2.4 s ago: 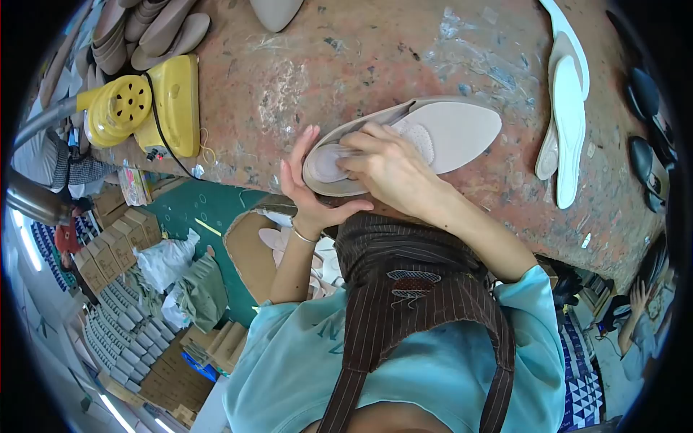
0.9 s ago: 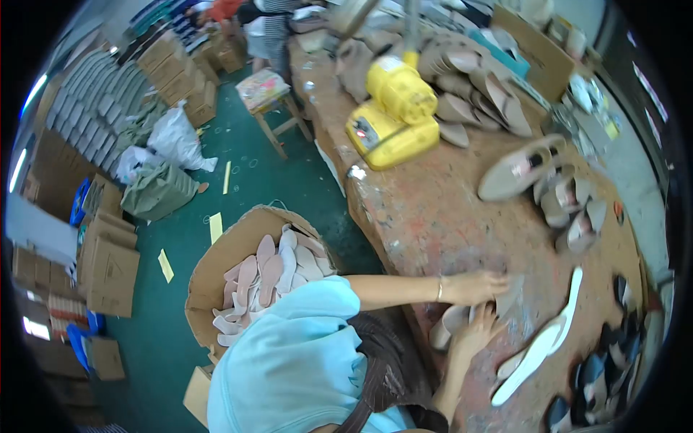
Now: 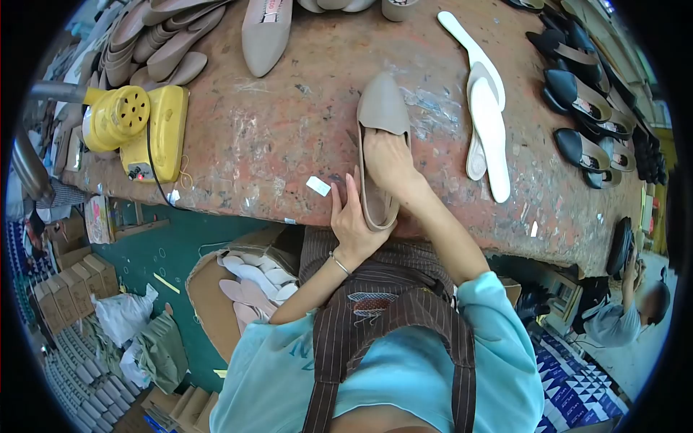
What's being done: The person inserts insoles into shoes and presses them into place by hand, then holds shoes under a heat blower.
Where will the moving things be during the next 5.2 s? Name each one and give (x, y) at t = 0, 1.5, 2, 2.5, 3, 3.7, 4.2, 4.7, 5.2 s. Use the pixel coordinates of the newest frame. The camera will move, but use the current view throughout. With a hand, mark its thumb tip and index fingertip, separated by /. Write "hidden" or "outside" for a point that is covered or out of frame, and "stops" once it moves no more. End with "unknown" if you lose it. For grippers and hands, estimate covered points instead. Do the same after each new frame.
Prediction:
beige pointed flat shoe: (383, 146) (224, 146) stops
beige pointed flat shoe: hidden (373, 147) (371, 171) (364, 168) (363, 169) (381, 160) (384, 158) (353, 150) (200, 136)
beige insole with white underside: (379, 195) (209, 160) (209, 160) (209, 160) (209, 160) (209, 160) (209, 160) (209, 160) hidden
beige insole with white underside: (491, 135) (503, 199) (390, 176) (370, 182) (362, 172) (377, 183) (380, 187) (344, 166) (197, 155)
beige insole with white underside: (475, 146) (475, 146) (475, 146) (475, 146) (475, 146) (475, 146) (475, 146) (475, 146) (476, 126)
left hand: (395, 214)/(346, 175) (339, 205)/(341, 199) (348, 223)/(293, 168) (337, 224)/(304, 161) (329, 209)/(311, 192) (398, 223)/(350, 183) (399, 219)/(347, 181) (351, 206)/(314, 192) (210, 185)/(198, 190)
right hand: (366, 157)/(371, 130) (519, 189)/(509, 183) (361, 202)/(350, 189) (330, 211)/(311, 201) (359, 181)/(350, 167) (374, 172)/(379, 143) (364, 182)/(372, 147) (377, 179)/(359, 167) (477, 141)/(498, 128)

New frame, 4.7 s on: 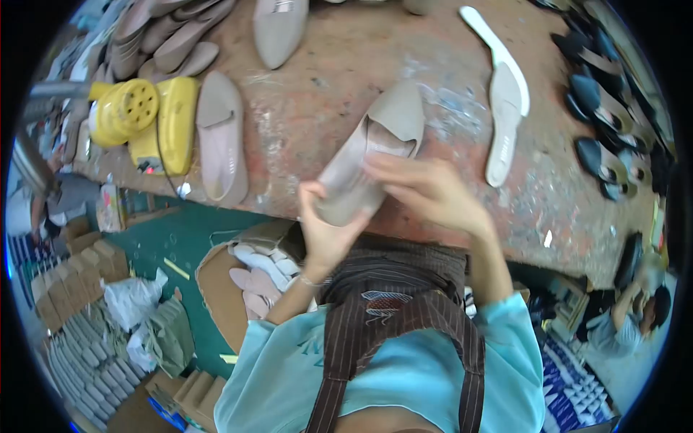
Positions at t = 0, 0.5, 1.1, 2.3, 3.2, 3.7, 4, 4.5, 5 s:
beige pointed flat shoe: (370, 152) (212, 129) (224, 136) stops
beige pointed flat shoe: (279, 27) (279, 27) (279, 27) (279, 27) (389, 170) (389, 179) (412, 184) (427, 176) (432, 174)
beige insole with white underside: (361, 168) (208, 150) stops
beige insole with white underside: (504, 123) (501, 128) (534, 171) (525, 212) (399, 180) (389, 184) (409, 196) (417, 190) (426, 186)
beige insole with white underside: (496, 52) (496, 52) (486, 100) (479, 89) stops
left hand: (366, 210)/(328, 194) (221, 182)/(208, 186) (475, 111)/(495, 98) (426, 203)/(444, 154) (362, 227)/(309, 155) (339, 194)/(329, 172) (404, 234)/(378, 189) (427, 243)/(386, 192) (425, 238)/(388, 194)
right hand: (395, 187)/(376, 172) (498, 146)/(520, 133) (556, 206)/(555, 183) (518, 218)/(525, 190) (359, 203)/(356, 192) (382, 211)/(375, 193) (433, 142)/(436, 107) (425, 188)/(427, 156) (413, 211)/(419, 180)

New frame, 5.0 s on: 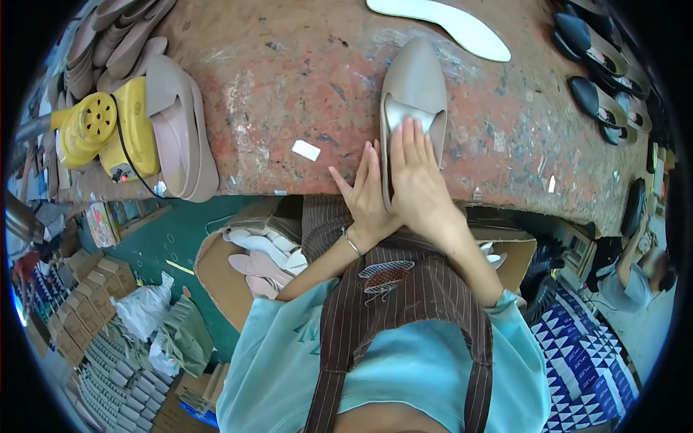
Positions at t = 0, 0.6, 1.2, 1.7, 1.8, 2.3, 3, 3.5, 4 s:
beige pointed flat shoe: (414, 121) (413, 122) (156, 106) (159, 120) stops
beige pointed flat shoe: outside outside outside outside outside (343, 123) (338, 116) (345, 127) (372, 101)
beige insole with white underside: (409, 135) (404, 173) (160, 130) (157, 136) stops
beige insole with white underside: (444, 17) (444, 17) (438, 15) (534, 52) (555, 96) (461, 121) (356, 127) (344, 132) (371, 139)
left hand: (417, 193)/(366, 149) (415, 191)/(375, 144) (180, 170)/(172, 182) outside outside (299, 177)/(295, 170) (317, 182)/(258, 122) (286, 156)/(271, 138) (390, 177)/(327, 141)
right hand: (398, 165)/(400, 129) (394, 104)/(391, 93) (428, 31)/(433, 1) (542, 39)/(534, 28) (565, 71)/(542, 55) (459, 144)/(450, 115) (312, 173)/(295, 152) (344, 163)/(329, 143) (381, 156)/(371, 131)

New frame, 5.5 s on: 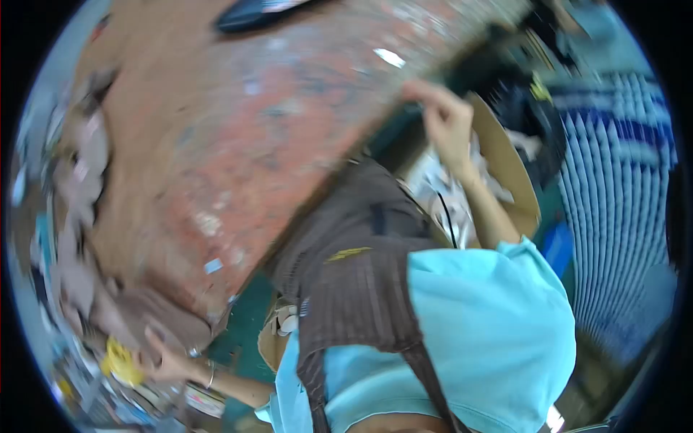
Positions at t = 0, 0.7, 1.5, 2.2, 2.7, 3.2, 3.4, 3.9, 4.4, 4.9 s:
beige pointed flat shoe: (132, 319) (129, 327) (134, 330) stops
beige pointed flat shoe: hidden hidden hidden (90, 87) (149, 181) (202, 235) (197, 240) (196, 241) (203, 246) (192, 233)
beige insole with white underside: hidden hidden (554, 140) (211, 61) (213, 71) (165, 148) (215, 201) (220, 229) (216, 240) (212, 249)
beige insole with white underside: hidden hidden hidden outside (263, 11) stops
beige insole with white underside: hidden hidden hidden (260, 65) (244, 82) stops
left hand: (147, 328)/(137, 346) (155, 341)/(145, 346) (105, 250)/(85, 248) (118, 68)/(100, 67) (178, 224)/(164, 228) (211, 290)/(201, 286) (223, 281)/(170, 292) (219, 288)/(172, 296) (199, 292)/(188, 285) (218, 249)/(174, 243)
right hand: (428, 99)/(409, 88) (449, 173)/(478, 157) (580, 144)/(583, 138) (259, 14)/outside (224, 73)/(244, 51) (205, 96)/(209, 94) (213, 234)/(196, 241) (216, 274)/(206, 271) (225, 267)/(217, 262) (230, 247)/(212, 252)

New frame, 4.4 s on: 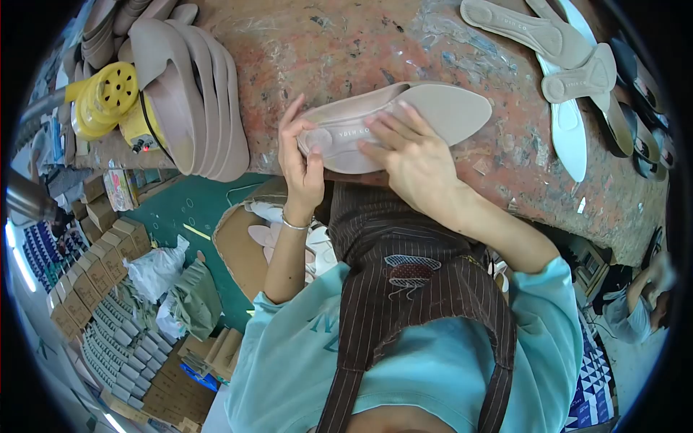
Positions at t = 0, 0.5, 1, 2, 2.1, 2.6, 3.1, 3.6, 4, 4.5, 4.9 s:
beige pointed flat shoe: (388, 122) (423, 111) (427, 114) (421, 106) (404, 106) (270, 83) stops
beige pointed flat shoe: outside outside outside outside outside hidden (503, 50) (503, 50) (469, 108) (455, 110) (441, 106)
beige insole with white underside: (390, 129) (428, 157) (420, 133) (411, 154) (393, 146) (333, 125) (263, 105) stops
beige insole with white underside: (581, 76) (581, 76) (581, 76) (581, 76) (581, 76) (593, 77) (626, 73) (634, 162) (590, 175) (451, 117) (438, 122)
beige insole with white underside: (525, 29) (525, 29) (525, 29) (525, 29) (525, 29) (570, 61) (579, 109) outside stops
beige insole with white underside: (566, 121) (566, 121) (566, 121) (566, 121) (566, 121) (566, 121) (566, 120) (510, 20) (492, 17) stops
left hand: (315, 144)/(311, 122) (398, 145)/(381, 85) (438, 218)/(384, 136) (431, 189)/(405, 163) (406, 187)/(368, 172) outside (554, 101)/(538, 37) (533, 23)/(516, 6) (384, 108)/(389, 78) (410, 170)/(357, 90) (403, 184)/(331, 96)
right hand: (376, 162)/(368, 145) (448, 185)/(438, 169) (426, 156)/(431, 113) (404, 103)/(404, 92) (407, 121)/(408, 107) unknown

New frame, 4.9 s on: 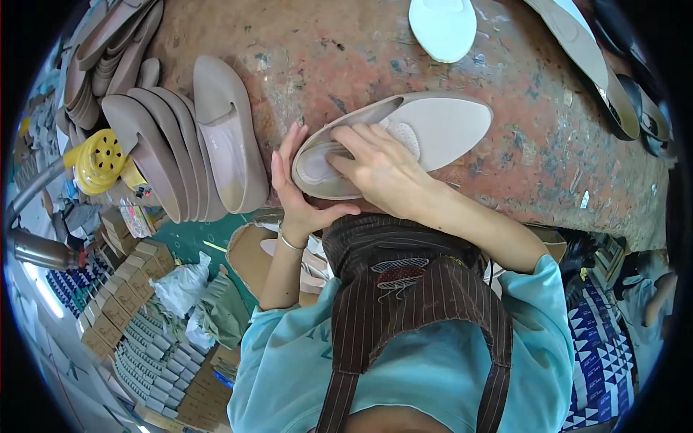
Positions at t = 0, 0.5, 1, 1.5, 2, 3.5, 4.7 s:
beige pointed flat shoe: (384, 130) (386, 144) (390, 127) (396, 119) (401, 116) (215, 124) (215, 124)
beige pointed flat shoe: outside outside outside outside outside outside (398, 136)
beige insole with white underside: (398, 139) (385, 153) (387, 190) (387, 149) (397, 189) (215, 150) (215, 150)
beige insole with white underside: outside outside outside outside outside (522, 10) (498, 173)
beige insole with white underside: (442, 24) (442, 24) (442, 24) (442, 24) (442, 24) outside (482, 6)
left hand: (361, 214)/(267, 149) (322, 179)/(307, 155) (418, 204)/(348, 174) (424, 197)/(343, 164) (423, 196)/(339, 165) outside (368, 180)/(356, 150)
right hand: (350, 183)/(338, 158) (375, 188)/(367, 168) (399, 200)/(391, 189) (379, 170)/(376, 124) (378, 134)/(386, 99) (551, 51)/(546, 26) (490, 197)/(480, 175)

